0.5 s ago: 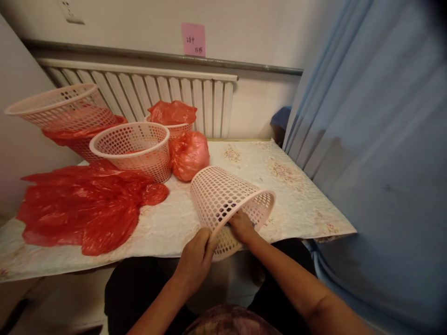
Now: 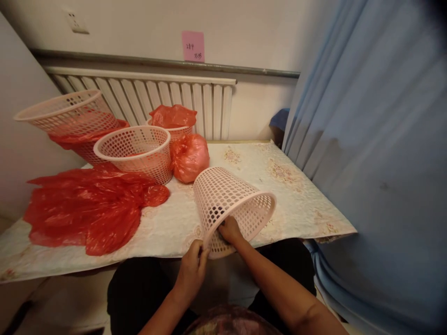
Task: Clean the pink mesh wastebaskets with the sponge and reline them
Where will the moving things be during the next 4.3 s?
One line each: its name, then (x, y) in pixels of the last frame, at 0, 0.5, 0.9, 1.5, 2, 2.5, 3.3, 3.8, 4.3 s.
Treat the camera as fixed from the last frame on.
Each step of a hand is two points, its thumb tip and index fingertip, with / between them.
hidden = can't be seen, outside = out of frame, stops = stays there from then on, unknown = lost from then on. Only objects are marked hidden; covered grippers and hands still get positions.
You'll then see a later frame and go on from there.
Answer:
pink mesh wastebasket: (232, 207) (227, 210) (215, 196) (209, 186) (205, 182) (204, 182) (205, 188) stops
gray-purple sponge cloth: (219, 219) (231, 221) (297, 209) (283, 205) (260, 188) (248, 171) (239, 153) (218, 148) (156, 164)
left hand: (207, 249)/(208, 252) (209, 239)/(209, 242) (180, 204)/(177, 210) (178, 188)/(176, 195) (209, 210)/(211, 198) (215, 209)/(215, 209) (175, 176)/(174, 166) (174, 179)/(174, 168) (171, 183)/(169, 171)
right hand: (221, 225)/(214, 219) (236, 231)/(227, 228) (295, 215)/(300, 206) (283, 207)/(288, 198) (260, 204)/(254, 195) (257, 183)/(246, 176) (241, 161)/(239, 153) (222, 156)/(221, 150) (167, 169)/(156, 169)

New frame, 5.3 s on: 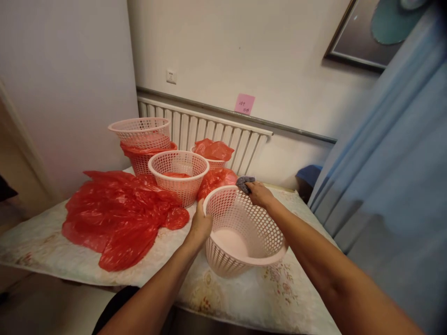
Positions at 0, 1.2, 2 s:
pink mesh wastebasket: (241, 231) (247, 236) (286, 274)
gray-purple sponge cloth: (245, 184) (294, 254) (258, 297)
left hand: (210, 216)/(210, 198) (217, 223)/(218, 203) (242, 254)/(236, 228)
right hand: (251, 193)/(245, 186) (297, 276)/(291, 253) (272, 332)/(262, 298)

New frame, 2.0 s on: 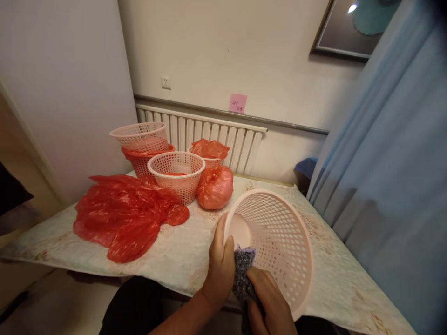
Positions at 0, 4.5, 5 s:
pink mesh wastebasket: (267, 249) (248, 255) (247, 255)
gray-purple sponge cloth: (243, 271) hidden (233, 257)
left hand: (229, 235)/(224, 214) (229, 302)/(225, 309) unknown
right hand: (255, 298)/(246, 271) (227, 266)/(225, 264) (230, 265)/(228, 257)

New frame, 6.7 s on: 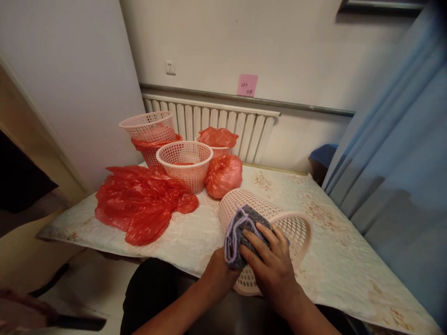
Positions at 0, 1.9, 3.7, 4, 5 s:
pink mesh wastebasket: (264, 234) (236, 242) (232, 243) (231, 241) (222, 248)
gray-purple sponge cloth: (244, 235) (287, 243) (284, 242) (286, 236) (271, 256)
left hand: (241, 259)/(247, 252) (220, 297)/(224, 288) (212, 301)/(218, 290) (209, 299)/(210, 290) (198, 303)/(199, 311)
right hand: (250, 253)/(238, 248) (284, 241)/(288, 235) (281, 242)/(285, 236) (281, 241)/(286, 234) (270, 253)/(275, 247)

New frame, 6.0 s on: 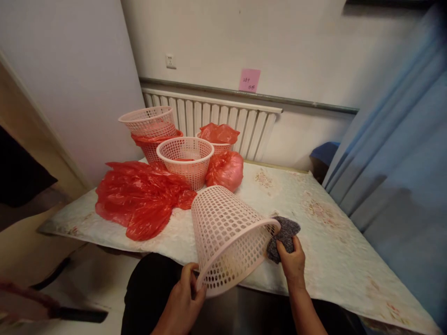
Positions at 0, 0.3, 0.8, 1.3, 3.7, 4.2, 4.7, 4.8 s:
pink mesh wastebasket: (230, 237) (229, 237) (224, 240) (219, 240) (224, 227) (252, 221) (264, 220) (267, 224)
gray-purple sponge cloth: (283, 237) (276, 249) (270, 256) (271, 239) hidden (279, 246) (299, 270) (343, 257)
left hand: (202, 283)/(201, 270) (199, 284)/(199, 261) (198, 284)/(197, 265) (204, 283)/(201, 271) (208, 270)/(213, 261) (231, 247)/(238, 249) (241, 244)/(247, 246) (244, 246)/(249, 251)
right hand: (279, 240)/(283, 233) (274, 247)/(278, 241) (270, 251)/(273, 244) (269, 239)/(274, 231) unknown

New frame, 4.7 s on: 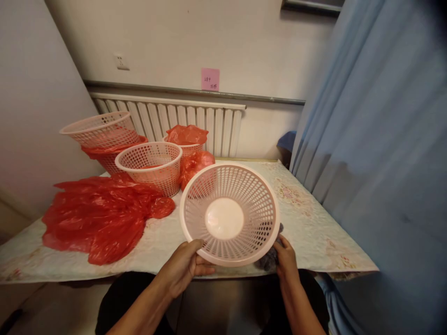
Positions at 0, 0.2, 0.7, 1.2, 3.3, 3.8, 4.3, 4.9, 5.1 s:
pink mesh wastebasket: (229, 214) (232, 217) (262, 249) (254, 246) (263, 244) (263, 242) (259, 237) (261, 241) (265, 243)
gray-purple sponge cloth: (271, 251) (300, 231) (235, 221) hidden (245, 205) (232, 221) (243, 225) (245, 203) (252, 202)
left hand: (208, 241)/(216, 241) (211, 243)/(219, 246) (223, 255)/(217, 258) (222, 249)/(216, 254) (224, 242)/(222, 249) (227, 242)/(226, 244) (222, 242)/(221, 245) (224, 246)/(221, 253) (225, 249)/(220, 259)
right hand: (273, 238)/(275, 231) (301, 232)/(309, 226) (244, 231)/(237, 229) unknown

